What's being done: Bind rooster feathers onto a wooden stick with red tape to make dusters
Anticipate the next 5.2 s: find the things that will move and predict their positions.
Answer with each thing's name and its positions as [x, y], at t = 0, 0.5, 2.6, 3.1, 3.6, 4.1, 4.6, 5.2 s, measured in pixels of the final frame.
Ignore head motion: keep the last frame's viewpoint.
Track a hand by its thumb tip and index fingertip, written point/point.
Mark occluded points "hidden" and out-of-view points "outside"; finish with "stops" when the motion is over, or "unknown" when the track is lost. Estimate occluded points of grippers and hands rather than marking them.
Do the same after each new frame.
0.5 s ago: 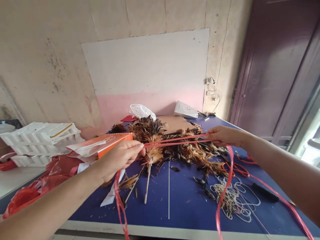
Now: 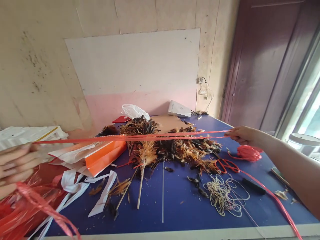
long red tape strip: [135, 137] [129, 166] hidden [124, 181] [178, 196] [185, 200] [179, 183] [177, 176]
thin red tape strand: hidden hidden hidden hidden [188, 155] [182, 154] [227, 126] [226, 145]
right hand: [225, 133]/[230, 137] [205, 150]/[200, 153] unknown

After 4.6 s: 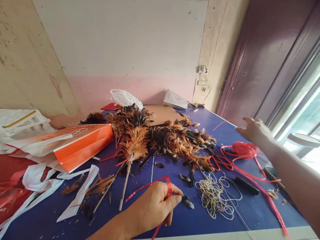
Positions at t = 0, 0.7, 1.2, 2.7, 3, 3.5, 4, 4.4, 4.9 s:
long red tape strip: [169, 188] [167, 179] [178, 190] [131, 203] [132, 201] [134, 190] [126, 190] [125, 191] [124, 191]
thin red tape strand: [227, 122] [219, 142] stops
left hand: [182, 195]/[183, 198] [173, 197]/[176, 208] unknown
right hand: [227, 131]/[226, 130] [157, 156]/[156, 159] [161, 148]/[160, 155] [132, 157]/[136, 159] [134, 155]/[138, 158] [134, 153]/[136, 158] [133, 152]/[134, 154] [134, 153]/[134, 157] [137, 151]/[136, 147]

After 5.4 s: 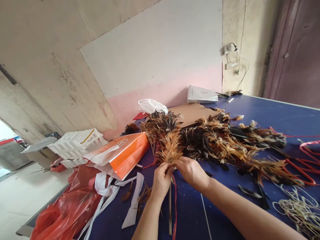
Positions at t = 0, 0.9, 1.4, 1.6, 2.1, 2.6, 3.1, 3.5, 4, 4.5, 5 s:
long red tape strip: [175, 203] [178, 202] [179, 205] [179, 206] [178, 208] [174, 210] [173, 210] [177, 209] stops
right hand: [177, 165]/[175, 169] [175, 164]/[174, 170] [176, 165]/[175, 173] [177, 161]/[178, 166] [175, 171]/[176, 177] [178, 171]/[177, 173] [177, 168]/[176, 171] [178, 165]/[179, 168] [176, 164]/[177, 169] [177, 163]/[177, 165] [178, 166]/[175, 168]

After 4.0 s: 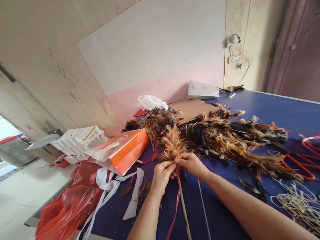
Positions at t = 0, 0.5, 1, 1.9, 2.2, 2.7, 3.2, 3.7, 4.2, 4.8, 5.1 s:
long red tape strip: [177, 203] [176, 203] [176, 204] [174, 204] [173, 205] [174, 205] [177, 205] [170, 205] [171, 204] [172, 204] [174, 203]
left hand: [177, 163]/[178, 165] [174, 161]/[174, 162] [174, 162]/[174, 163] [175, 163]/[174, 163] [174, 163]/[172, 163] [176, 164]/[175, 163] [176, 162]/[176, 164] [174, 162]/[174, 164] [175, 161]/[175, 165] [180, 166]/[179, 163] [181, 169]/[181, 160]

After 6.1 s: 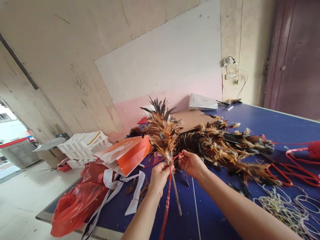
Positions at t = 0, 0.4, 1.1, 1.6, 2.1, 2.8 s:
long red tape strip: [167, 202] [173, 202] [218, 180] [221, 176] [196, 167] [224, 181]
rooster feather duster on wooden stick: [164, 135] [167, 123] [184, 118] [179, 122] [177, 124] [170, 124]
left hand: [175, 164]/[174, 164] [182, 159]/[180, 157] [184, 151]/[186, 154] [179, 153]/[182, 157] [180, 155]/[182, 158] [177, 153]/[180, 155]
right hand: [182, 152]/[183, 152] [181, 156]/[182, 160] [209, 161]/[208, 164] [204, 163]/[206, 169] [199, 168]/[198, 173] [207, 160]/[206, 167]

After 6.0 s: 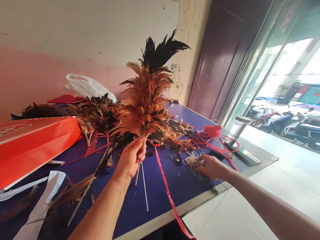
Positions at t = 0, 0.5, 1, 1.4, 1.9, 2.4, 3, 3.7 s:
long red tape strip: [169, 193] [159, 169] [159, 165] [160, 169] [162, 167] [161, 168] [158, 169] [165, 166]
rooster feather duster on wooden stick: [146, 105] [141, 106] [144, 104] [144, 104] [150, 110] [148, 114] [149, 112] [143, 109]
tangled white string: [194, 163] [205, 153] [216, 143] [225, 136] [225, 136] [225, 136] hidden hidden
small tuft of brown feathers: hidden hidden hidden hidden [186, 138] [155, 124] [146, 127] [142, 125]

